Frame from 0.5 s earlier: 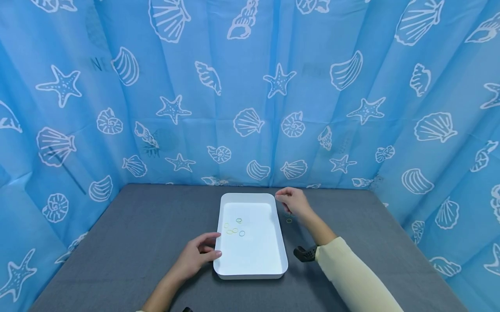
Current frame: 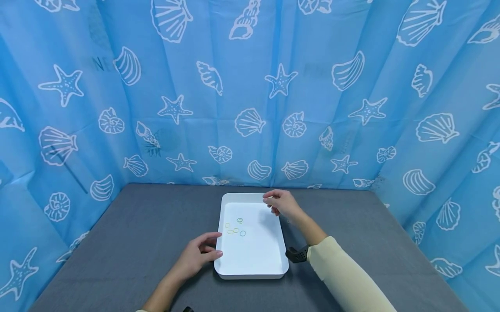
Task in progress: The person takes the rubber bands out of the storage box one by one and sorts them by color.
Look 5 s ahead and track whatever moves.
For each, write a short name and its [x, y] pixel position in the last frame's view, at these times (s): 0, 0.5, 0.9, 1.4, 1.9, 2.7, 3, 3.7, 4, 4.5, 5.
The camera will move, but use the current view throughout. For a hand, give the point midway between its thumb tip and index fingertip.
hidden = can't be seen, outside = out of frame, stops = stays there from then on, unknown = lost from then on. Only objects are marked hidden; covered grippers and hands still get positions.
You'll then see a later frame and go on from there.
green rubber band: [243, 233] [243, 233] [243, 233] [243, 233] [243, 234] [245, 230] [248, 225] [255, 221] [260, 217] [275, 212] [287, 213]
right hand: [268, 199] [254, 213] [248, 224] [248, 233] [249, 235] [251, 227] [253, 223] [260, 218] [264, 215] [279, 208] [292, 209]

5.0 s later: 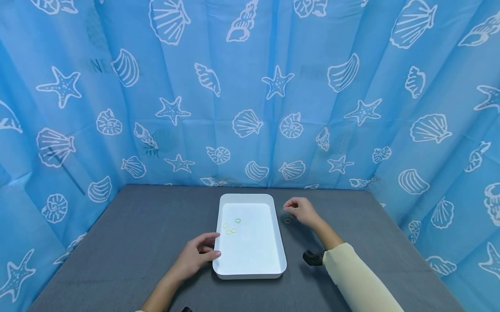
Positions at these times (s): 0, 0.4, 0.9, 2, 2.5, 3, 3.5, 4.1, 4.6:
green rubber band: [284, 213] [290, 214] [295, 216] stops
right hand: [289, 209] [295, 210] [301, 212] [305, 214] [303, 210] [295, 200] [284, 194] [267, 198] [253, 206]

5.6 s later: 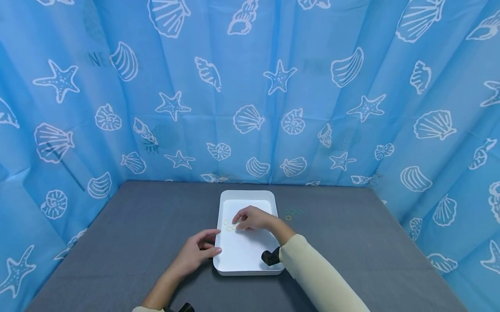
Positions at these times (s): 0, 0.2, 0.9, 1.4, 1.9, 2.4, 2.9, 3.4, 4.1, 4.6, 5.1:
yellow rubber band: [234, 228] [234, 228] [236, 229] [238, 230] [242, 226] [249, 219] [263, 211] [278, 212] [289, 216] [294, 218] [294, 218]
right hand: [240, 226] [239, 227] [242, 230] [245, 229] [248, 224] [254, 217] [268, 207] [283, 207] [294, 213] [300, 216] [300, 215]

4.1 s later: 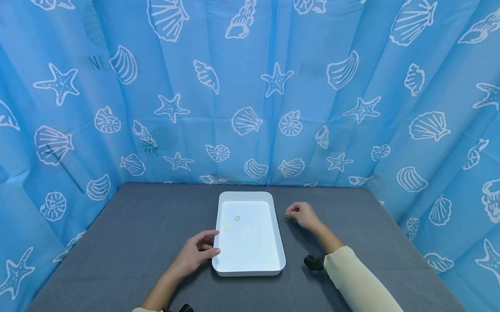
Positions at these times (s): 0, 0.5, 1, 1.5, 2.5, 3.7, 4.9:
right hand: [292, 214] [298, 217] [298, 216] [294, 206] [260, 201] [234, 225] [236, 233]

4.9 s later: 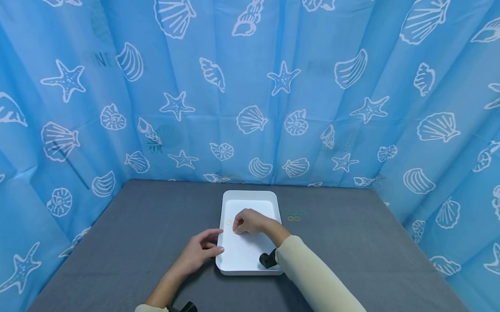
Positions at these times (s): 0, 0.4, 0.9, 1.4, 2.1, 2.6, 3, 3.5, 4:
yellow rubber band: [234, 231] [236, 230] [245, 221] [256, 214] [276, 212] [287, 215] [294, 218] [301, 219] [303, 219]
right hand: [240, 232] [242, 228] [251, 218] [261, 211] [281, 208] [293, 211] [299, 215] [307, 218] [309, 218]

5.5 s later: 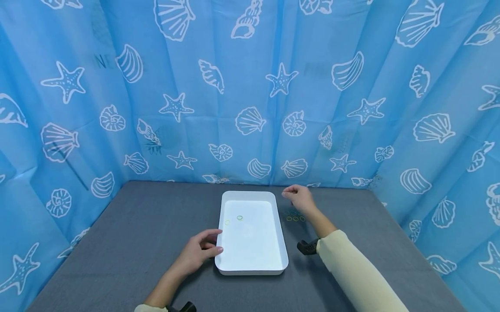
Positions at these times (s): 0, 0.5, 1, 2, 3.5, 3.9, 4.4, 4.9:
right hand: [288, 194] [272, 193] [255, 201] [245, 216] stops

